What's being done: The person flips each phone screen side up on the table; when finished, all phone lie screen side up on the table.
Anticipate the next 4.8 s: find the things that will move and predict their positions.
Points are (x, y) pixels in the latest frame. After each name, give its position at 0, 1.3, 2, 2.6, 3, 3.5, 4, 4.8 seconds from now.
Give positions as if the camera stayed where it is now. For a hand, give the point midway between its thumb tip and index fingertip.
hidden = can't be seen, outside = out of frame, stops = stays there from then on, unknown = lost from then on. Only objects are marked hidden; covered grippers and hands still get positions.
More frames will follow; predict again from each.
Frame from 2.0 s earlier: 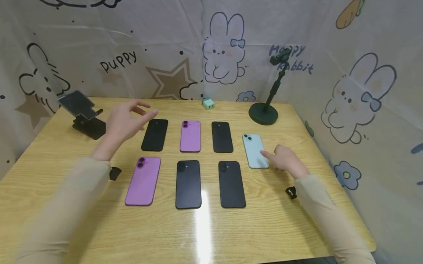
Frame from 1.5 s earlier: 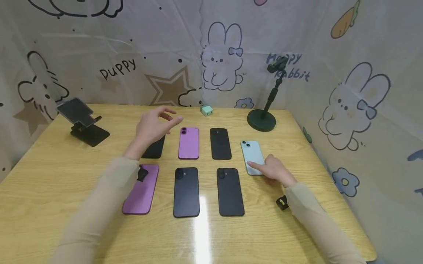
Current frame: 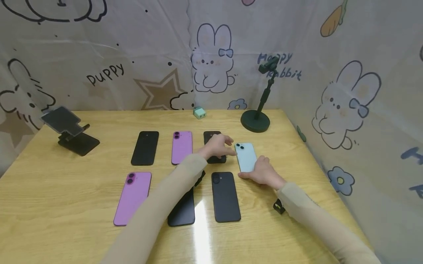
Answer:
left hand: (233, 147) (236, 147) (240, 144) (243, 142) (242, 138) (244, 138) (241, 139) (242, 142)
right hand: (248, 167) (248, 168) (248, 172) (251, 170) (252, 169) (254, 169) (257, 168) (259, 170)

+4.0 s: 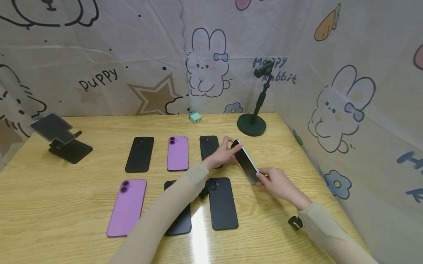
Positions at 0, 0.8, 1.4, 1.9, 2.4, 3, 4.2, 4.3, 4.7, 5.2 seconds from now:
left hand: (237, 143) (238, 146) (233, 148) (233, 151) (233, 151) (233, 153) (217, 141) (214, 140) (206, 140) (206, 142)
right hand: (254, 173) (256, 175) (255, 176) (255, 178) (254, 179) (254, 178) (233, 164) (226, 162) (218, 166) (213, 162)

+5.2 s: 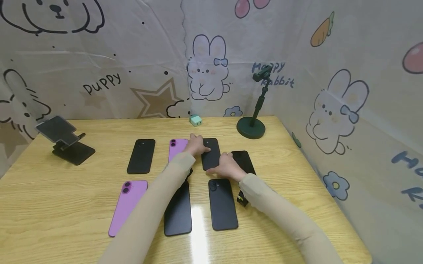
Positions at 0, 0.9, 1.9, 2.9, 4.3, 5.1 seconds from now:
left hand: (206, 144) (206, 144) (207, 144) (205, 140) (208, 136) (208, 134)

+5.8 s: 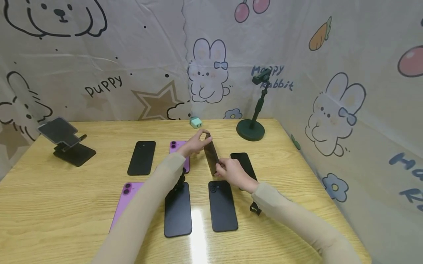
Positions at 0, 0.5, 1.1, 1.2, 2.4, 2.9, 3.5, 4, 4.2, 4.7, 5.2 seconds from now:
left hand: (211, 135) (209, 135) (203, 138) (203, 138) (200, 142) stops
right hand: (216, 167) (219, 165) (221, 165) (222, 167) (220, 173) (222, 175) (220, 175) (221, 175) (222, 176) (220, 172) (219, 169)

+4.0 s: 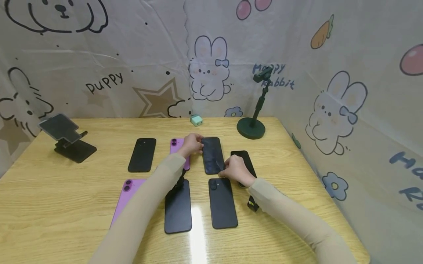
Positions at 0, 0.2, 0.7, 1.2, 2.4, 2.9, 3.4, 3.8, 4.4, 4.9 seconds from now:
left hand: (202, 142) (202, 143) (203, 142) (203, 142) (176, 137) (173, 139) stops
right hand: (221, 173) (222, 174) (220, 170) (219, 167) (190, 162) (189, 170) (184, 171) stops

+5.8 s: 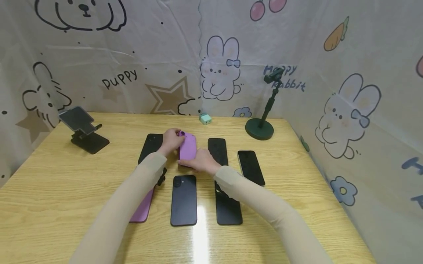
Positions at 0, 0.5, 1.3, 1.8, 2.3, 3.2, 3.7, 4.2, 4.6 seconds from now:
right hand: (186, 161) (188, 162) (188, 163) (188, 161) (191, 160) (192, 162) (193, 167) stops

